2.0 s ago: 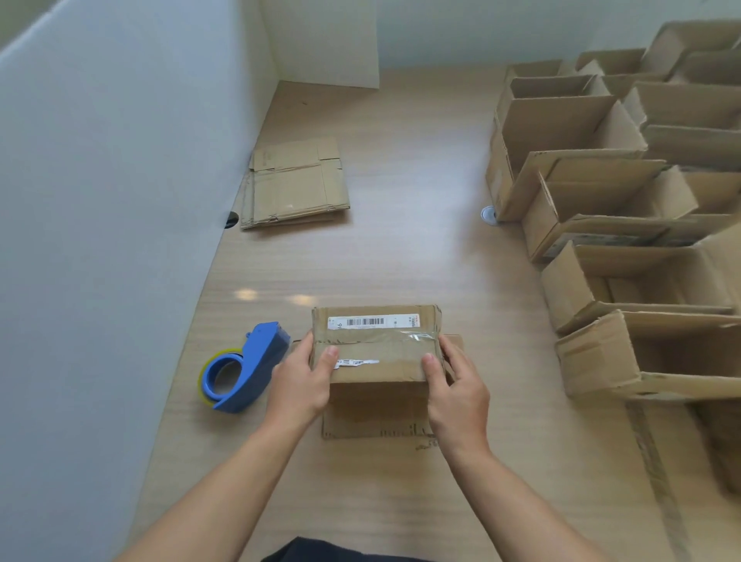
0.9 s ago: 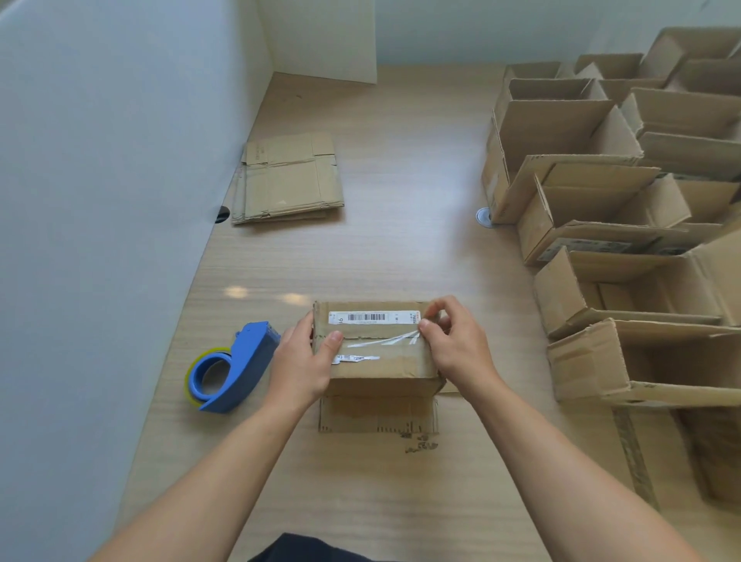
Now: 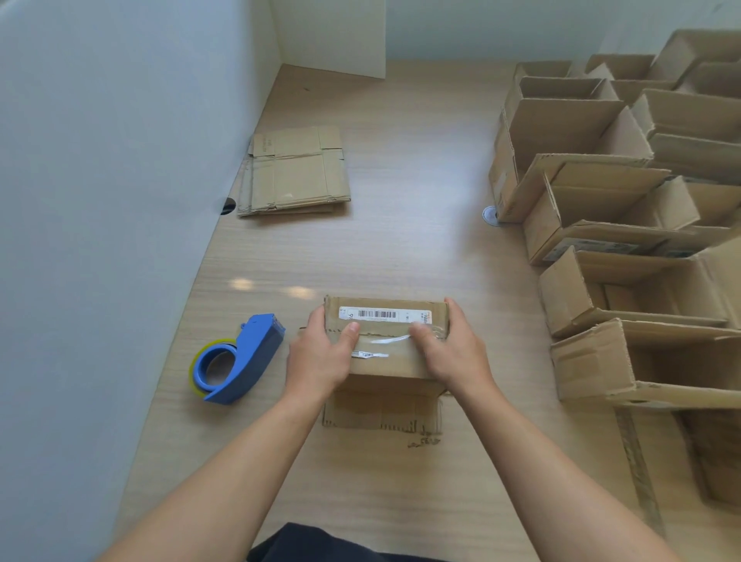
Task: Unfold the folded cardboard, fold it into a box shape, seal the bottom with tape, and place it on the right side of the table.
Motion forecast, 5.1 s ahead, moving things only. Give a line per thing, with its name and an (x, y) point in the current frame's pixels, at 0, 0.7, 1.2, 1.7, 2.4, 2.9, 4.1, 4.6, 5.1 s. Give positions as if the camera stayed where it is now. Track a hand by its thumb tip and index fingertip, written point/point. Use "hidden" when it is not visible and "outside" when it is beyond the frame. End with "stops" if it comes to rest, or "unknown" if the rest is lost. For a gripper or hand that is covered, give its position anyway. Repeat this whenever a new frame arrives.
cardboard box with barcode strip: (384, 355) (391, 351) (390, 352) (399, 344) (396, 316) (394, 324) (478, 371) (585, 433) (609, 412)
left hand: (357, 322)/(335, 312) (330, 315)/(341, 310) (335, 321)/(349, 319) (364, 314)/(357, 295) (359, 372)/(352, 336) (335, 363)/(332, 344) (383, 380)/(383, 353) (503, 425)/(505, 392) (602, 462)/(594, 425)
right hand: (412, 324)/(443, 298) (451, 310)/(438, 302) (440, 314)/(433, 317) (488, 305)/(450, 323) (493, 337)/(489, 312) (422, 336)/(410, 321) (464, 520)/(468, 460) outside/(647, 540) outside/(729, 533)

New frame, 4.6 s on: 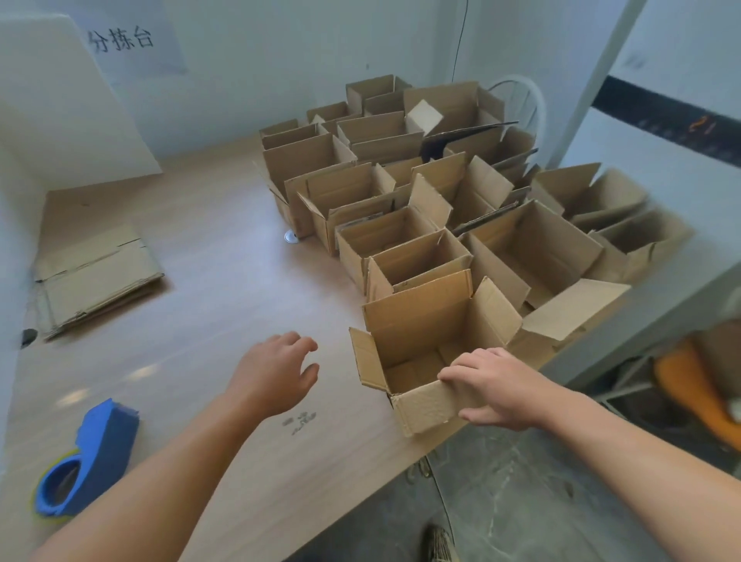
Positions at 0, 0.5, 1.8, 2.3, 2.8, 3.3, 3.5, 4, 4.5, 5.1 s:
cardboard box with barcode strip: (431, 351) (458, 325) hidden hidden hidden hidden (453, 327) stops
small cardboard box with shipping label: (100, 276) (100, 276) (100, 276) (101, 269) (117, 282) (88, 223) (146, 258) (231, 329) (226, 341) (241, 322)
left hand: (318, 355)/(316, 336) (383, 339)/(376, 323) (96, 294)/(96, 286) (131, 295)/(124, 278) (131, 319)/(125, 298) (6, 245)/(27, 234) (62, 295)/(73, 271) (184, 369)/(160, 334) (191, 335)/(124, 318) (192, 312)/(143, 284)
right hand: (453, 408)/(435, 371) (499, 372)/(475, 340) (155, 272)/(167, 270) (161, 279)/(170, 274) (172, 291)/(178, 283) (167, 253)/(179, 239) (205, 244)/(235, 217) (270, 325)/(270, 289) (266, 348)/(257, 304) (271, 320)/(264, 284)

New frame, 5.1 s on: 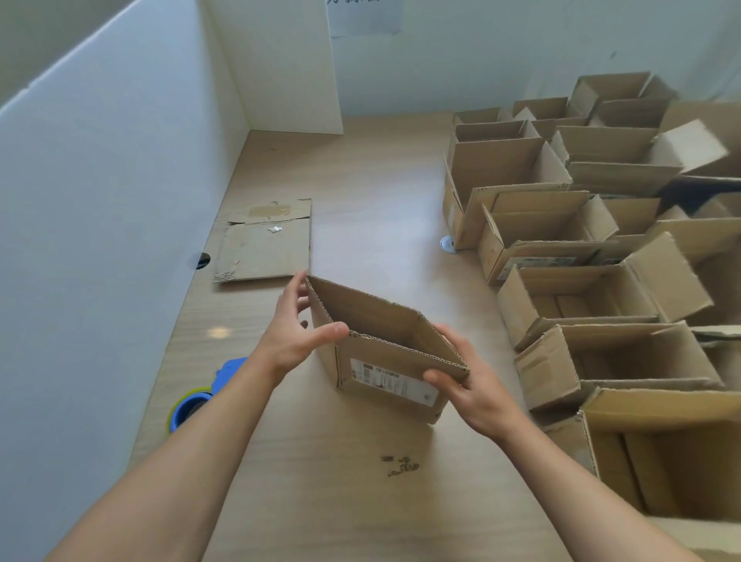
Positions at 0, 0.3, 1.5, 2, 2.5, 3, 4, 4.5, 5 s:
small cardboard box with shipping label: (386, 348) (378, 354) (350, 386) (349, 381) (370, 392) (356, 393) (343, 411) stops
blue tape dispenser: (211, 392) (211, 392) (211, 392) (211, 392) (211, 392) (211, 392) (272, 355) (310, 365) (312, 372)
left hand: (347, 329)/(308, 269) (343, 363)/(326, 312) (314, 383)/(283, 327) (316, 374)/(310, 367) (330, 377)/(327, 372) (317, 385)/(316, 387) (255, 373)/(261, 321) (295, 387)/(327, 367) (297, 390)/(329, 375)
right hand: (421, 367)/(428, 323) (412, 371)/(442, 314) (384, 380)/(416, 314) (363, 402)/(368, 353) (376, 400)/(382, 361) (352, 398)/(354, 376) (354, 361)/(347, 342) (357, 368)/(346, 360) (360, 368)/(355, 335)

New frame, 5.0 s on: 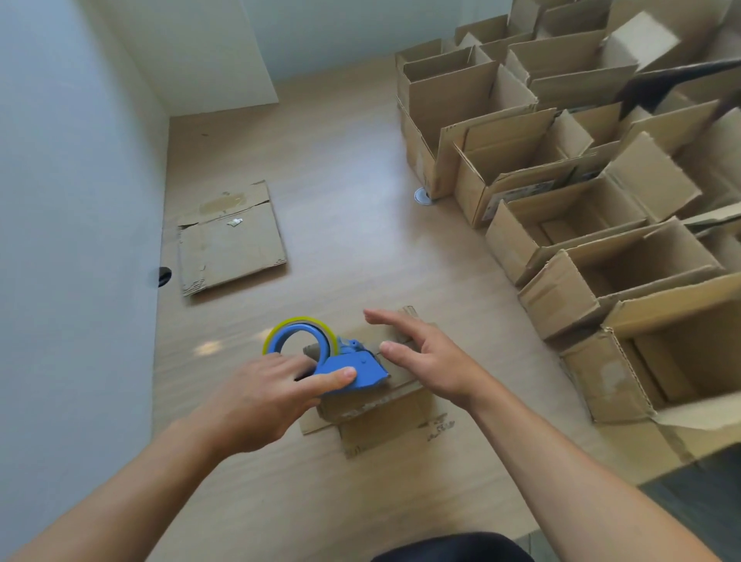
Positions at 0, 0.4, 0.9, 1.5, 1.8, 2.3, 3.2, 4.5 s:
small cardboard box with shipping label: (379, 392) (379, 392) (379, 392) (379, 392) (379, 392) (379, 392) (373, 398) (343, 388)
blue tape dispenser: (329, 363) (336, 363) (345, 363) (326, 373) (338, 373) (348, 366) (351, 364) (176, 411)
left hand: (322, 387)/(352, 362) (326, 388)/(363, 364) (329, 390)/(362, 341) (318, 371)/(345, 319) (341, 355)/(368, 334) (356, 345)/(375, 324) (361, 342)/(377, 318) (190, 401)/(229, 376)
right hand: (380, 345)/(365, 312) (368, 345)/(362, 343) (396, 328)/(391, 337) (422, 322)/(412, 325) (428, 328)/(430, 336) (445, 325)/(449, 341) (424, 370)/(403, 312) (389, 398)/(341, 353)

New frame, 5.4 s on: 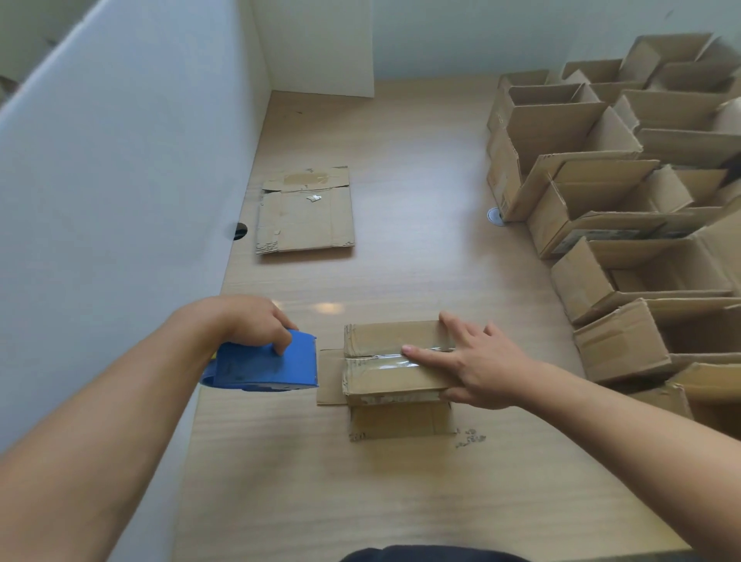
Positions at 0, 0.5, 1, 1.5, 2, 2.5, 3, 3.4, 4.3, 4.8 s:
small cardboard box with shipping label: (397, 373) (398, 373) (406, 374) (404, 374) (402, 355) (403, 356) (406, 355) (405, 359) (452, 341) (451, 341)
blue tape dispenser: (262, 362) (310, 365) (265, 356) (270, 369) stops
left hand: (280, 348)/(302, 343) (324, 347)/(321, 347) (284, 363)/(277, 323) (338, 366)/(324, 345) (403, 339)/(362, 344) (358, 330)/(358, 355) (398, 338)/(361, 343) (364, 331)/(361, 356) (397, 327)/(398, 317) (402, 336)/(401, 307)
right hand: (434, 391)/(403, 341) (426, 390)/(402, 344) (438, 347)/(462, 314) (444, 346)/(455, 349) (416, 341)/(452, 350) (446, 336)/(456, 362) (423, 335)/(452, 349) (446, 335)/(456, 363) (507, 329)/(500, 329) (528, 318)/(504, 327)

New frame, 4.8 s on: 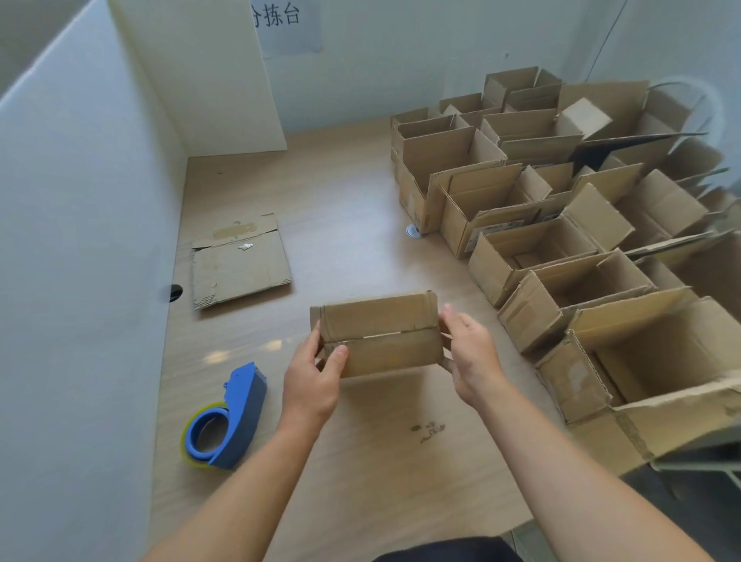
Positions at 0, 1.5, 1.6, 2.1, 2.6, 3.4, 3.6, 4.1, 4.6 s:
small cardboard box with shipping label: (380, 336) (377, 358) (380, 358) (374, 352) (376, 347) (337, 151) (343, 135) (361, 124) (358, 123)
flat folded cardboard with torn patch: (240, 262) (240, 262) (240, 262) (240, 262) (240, 262) (240, 262) (240, 262) (240, 262) (252, 271)
left hand: (343, 347)/(337, 322) (338, 344)/(333, 329) (337, 349)/(339, 329) (329, 371)/(328, 345) (329, 364)/(324, 346) (302, 171)/(298, 176) (309, 168)/(308, 163) (309, 183)/(307, 179) (310, 266)/(292, 250)
right hand: (444, 305)/(428, 318) (380, 355)/(375, 354) (383, 354)/(376, 344) (399, 402)/(380, 382) (380, 422)/(386, 390) (345, 193)/(341, 178) (351, 172)/(348, 158) (365, 150)/(366, 142) (324, 214)/(314, 209)

